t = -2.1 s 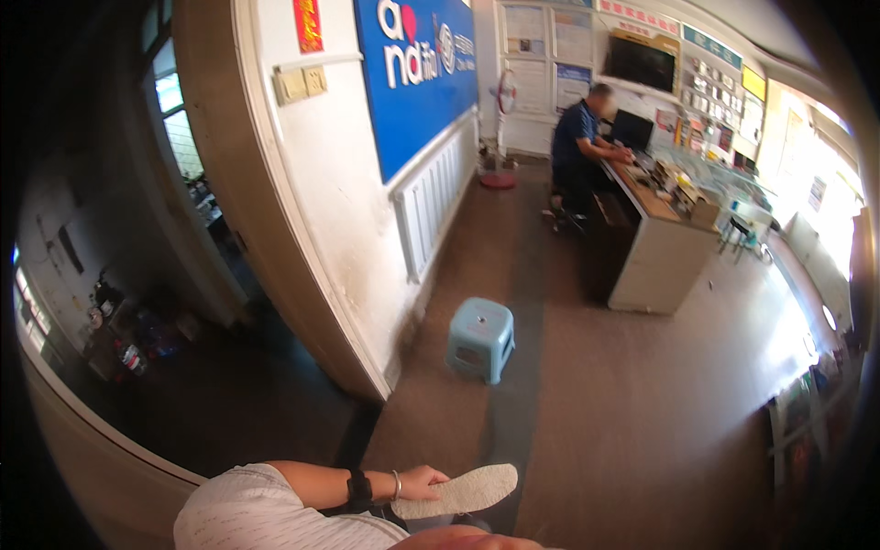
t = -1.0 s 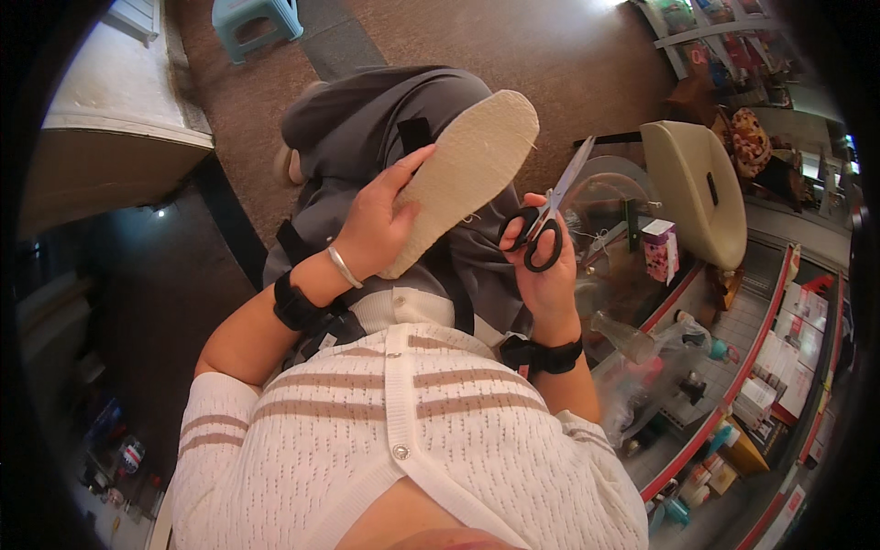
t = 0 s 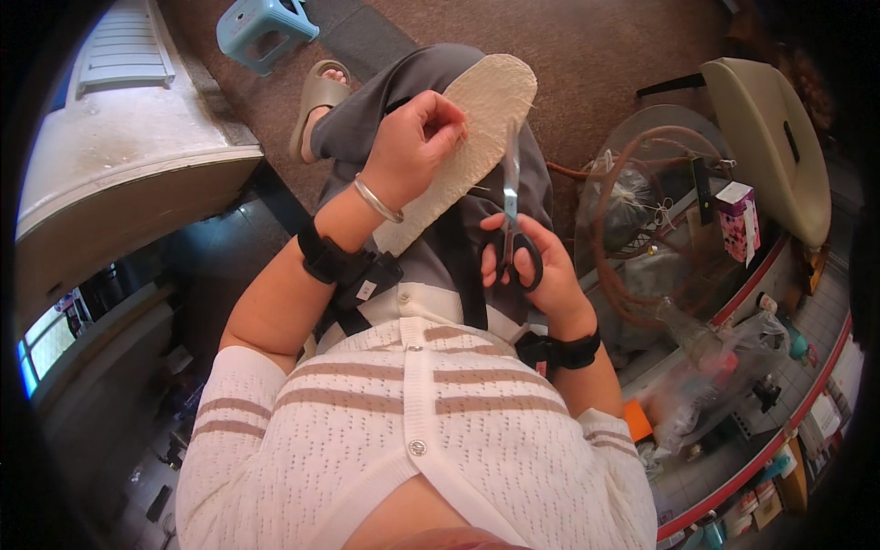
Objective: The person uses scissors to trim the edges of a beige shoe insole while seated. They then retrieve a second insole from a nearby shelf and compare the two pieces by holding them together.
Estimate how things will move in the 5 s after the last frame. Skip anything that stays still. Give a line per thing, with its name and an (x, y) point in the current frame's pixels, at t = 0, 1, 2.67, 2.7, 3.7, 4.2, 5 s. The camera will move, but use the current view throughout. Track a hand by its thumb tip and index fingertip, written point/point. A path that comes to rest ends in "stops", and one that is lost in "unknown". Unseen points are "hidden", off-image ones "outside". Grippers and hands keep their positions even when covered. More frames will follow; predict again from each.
beige shoe insole: (461, 151) (464, 148) (467, 143) (469, 146) (484, 147) (481, 146) (466, 154)
black-handled scissors: (510, 220) (482, 198) (499, 204) (511, 200) (556, 185) (550, 191) (513, 190)
left hand: (464, 128)/(460, 123) (461, 137)/(441, 128) (458, 137)/(434, 133) (457, 134)/(434, 130) (505, 111)/(495, 109) (494, 108)/(489, 105) (489, 105)/(483, 102)
right hand: (522, 256)/(485, 223) (499, 217)/(456, 210) (514, 233)/(483, 209) (523, 231)/(486, 204) (583, 224)/(528, 193) (578, 229)/(520, 203) (537, 218)/(495, 207)

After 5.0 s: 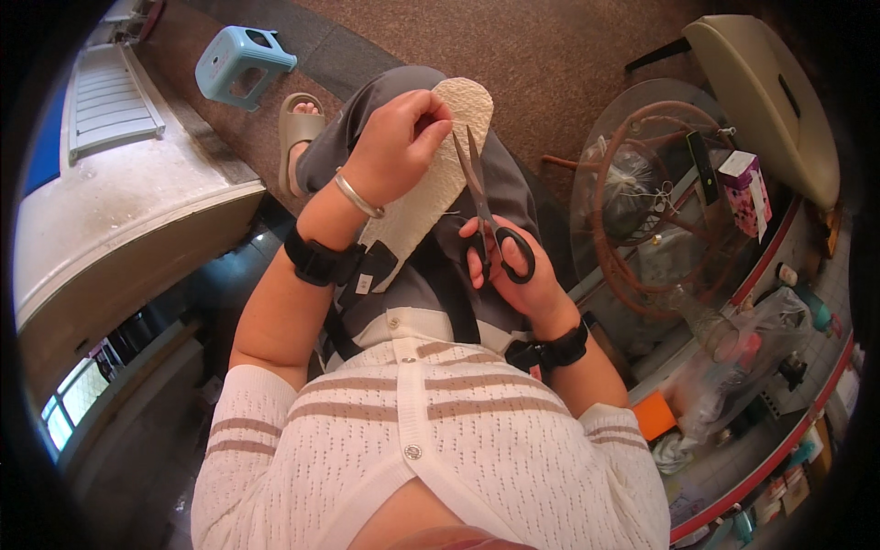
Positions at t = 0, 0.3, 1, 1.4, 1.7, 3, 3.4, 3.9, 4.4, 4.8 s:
beige shoe insole: (433, 181) (432, 182) (432, 169) (430, 173) (422, 161) (415, 137) (415, 138) (414, 137) (418, 149) (421, 148)
black-handled scissors: (484, 212) (482, 207) (495, 174) (545, 197) (520, 204) (484, 203) (483, 199) (479, 189) (528, 175) (525, 193)
left hand: (447, 126)/(442, 124) (444, 129)/(438, 128) (423, 127)/(418, 126) (425, 217)/(421, 206) (430, 206)/(420, 201) (441, 160)/(435, 161) (444, 168)/(439, 169) (445, 173)/(440, 174) (308, 127)/(290, 121) (440, 223)/(448, 211)
right hand: (511, 239)/(470, 231) (510, 224)/(459, 219) (516, 202)/(476, 188) (574, 230)/(519, 208) (551, 245)/(497, 222) (497, 224)/(476, 229) (487, 222)/(479, 219) (486, 219)/(472, 205) (546, 203)/(508, 184) (538, 213)/(508, 199)

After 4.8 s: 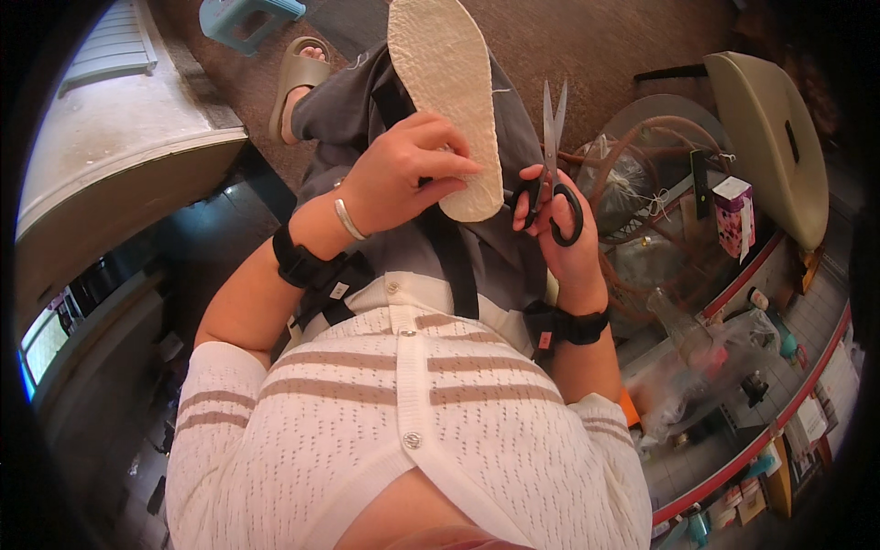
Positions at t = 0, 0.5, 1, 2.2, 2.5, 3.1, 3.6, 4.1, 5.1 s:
beige shoe insole: (452, 104) (452, 98) (452, 96) (449, 97) (447, 100) (445, 100) (450, 92) (454, 82) (441, 86)
black-handled scissors: (549, 170) (545, 177) (556, 192) (552, 251) (524, 253) (515, 249) (476, 256) (457, 229) (451, 222)
left hand: (457, 185)/(470, 173) (481, 186)/(482, 177) (483, 186)/(480, 182) (477, 180)/(481, 169) (474, 172)/(473, 163) (477, 164)/(467, 158) (488, 145)/(482, 136) (496, 133)/(491, 122) (489, 151)/(477, 122)
right hand: (561, 191)/(527, 173) (549, 194)/(521, 179) (560, 208)/(532, 193) (581, 283)/(551, 243) (557, 290)/(519, 258) (544, 276)/(508, 244) (514, 286)/(514, 263) (502, 246)/(482, 221) (501, 155)/(497, 132)

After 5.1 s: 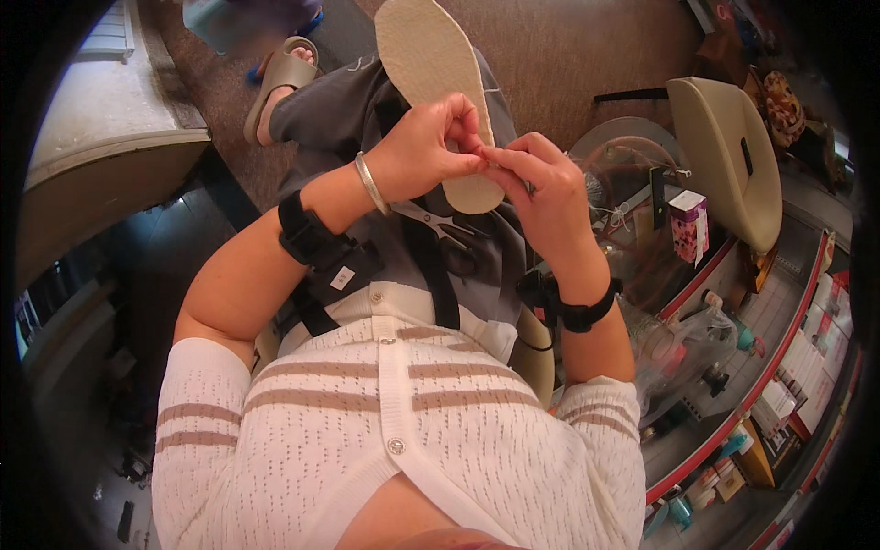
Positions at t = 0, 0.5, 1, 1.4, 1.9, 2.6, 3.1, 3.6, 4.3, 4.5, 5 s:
left hand: (483, 164)/(474, 136) (464, 177)/(470, 182) (452, 171)/(460, 172) (448, 168)/(464, 166) (468, 176)/(468, 182) (470, 182)/(467, 181) (465, 174)/(466, 170) (467, 172)/(469, 169) (473, 171)/(470, 165) stops
right hand: (497, 168)/(496, 147) (529, 178)/(530, 186) (542, 484)/(533, 466) (490, 193)/(497, 174) (496, 199)/(501, 200) (489, 194)/(495, 194) (490, 185)/(496, 180) (487, 176)/(492, 172) (486, 177)/(496, 174) (478, 190)/(485, 183) (475, 184)/(482, 178)

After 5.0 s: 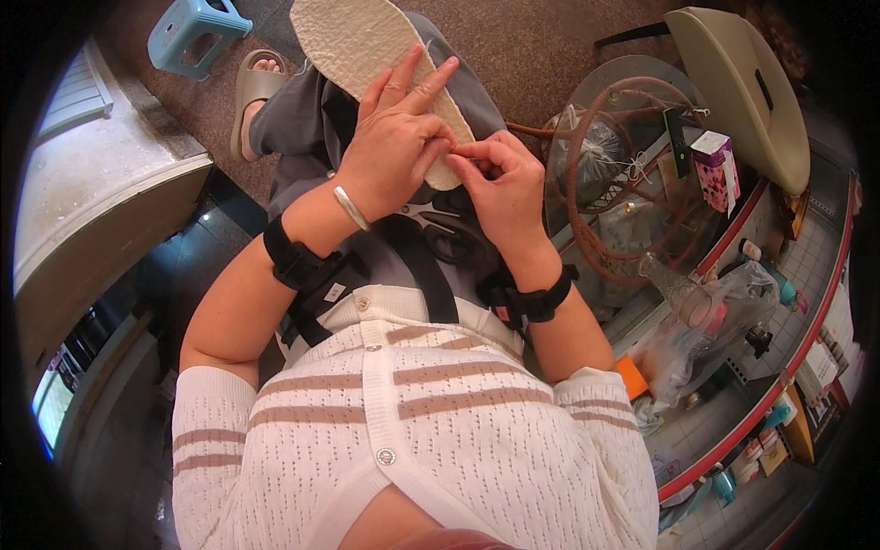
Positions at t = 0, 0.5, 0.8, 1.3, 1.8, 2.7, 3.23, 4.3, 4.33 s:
black-handled scissors: (419, 212) (419, 212) (419, 212) (419, 212) (419, 212) (501, 242) (474, 213) (555, 151) (546, 145)
left hand: (447, 142)/(440, 142) (441, 139)/(436, 140) (437, 149)/(443, 153) (423, 156)/(423, 156) (451, 154)/(447, 145) (430, 153)/(426, 149) (434, 159)/(430, 153) (383, 133)/(378, 132) (382, 131)/(377, 130)
right hand: (454, 160)/(460, 153) (463, 159)/(472, 159) (464, 157)/(472, 159) (489, 148)/(487, 153) (485, 153)/(486, 155) (507, 281)/(490, 254) (481, 245)/(464, 233) (510, 180)/(531, 143) (500, 178)/(523, 138)

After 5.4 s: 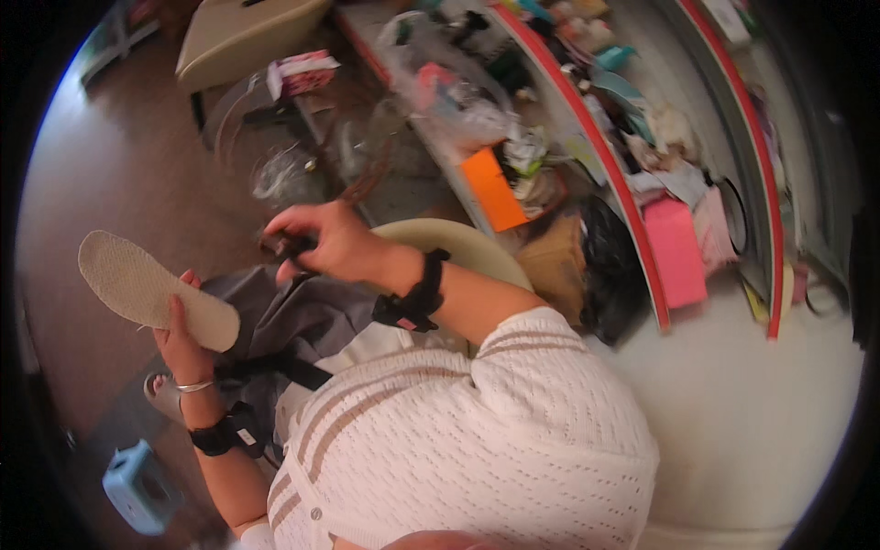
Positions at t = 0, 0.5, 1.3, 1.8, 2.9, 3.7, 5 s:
beige shoe insole: (155, 293) (197, 216) (185, 249) (286, 214) (354, 353) (354, 353) (328, 311)
black-handled scissors: (286, 245) (576, 196) (718, 249) (715, 241) hidden hidden hidden
left hand: (176, 299)/(174, 282) (216, 229)/(212, 215) (198, 259)/(202, 250) (289, 247)/(296, 238) (448, 336)/(464, 293) (446, 342)/(447, 277) (316, 342)/(314, 316)
right hand: (297, 263)/(277, 238) (563, 211)/(579, 197) (716, 259)/(711, 230) (712, 261)/(720, 240) (677, 326)/(656, 338) (593, 205)/(573, 260) (515, 182)/(517, 185)

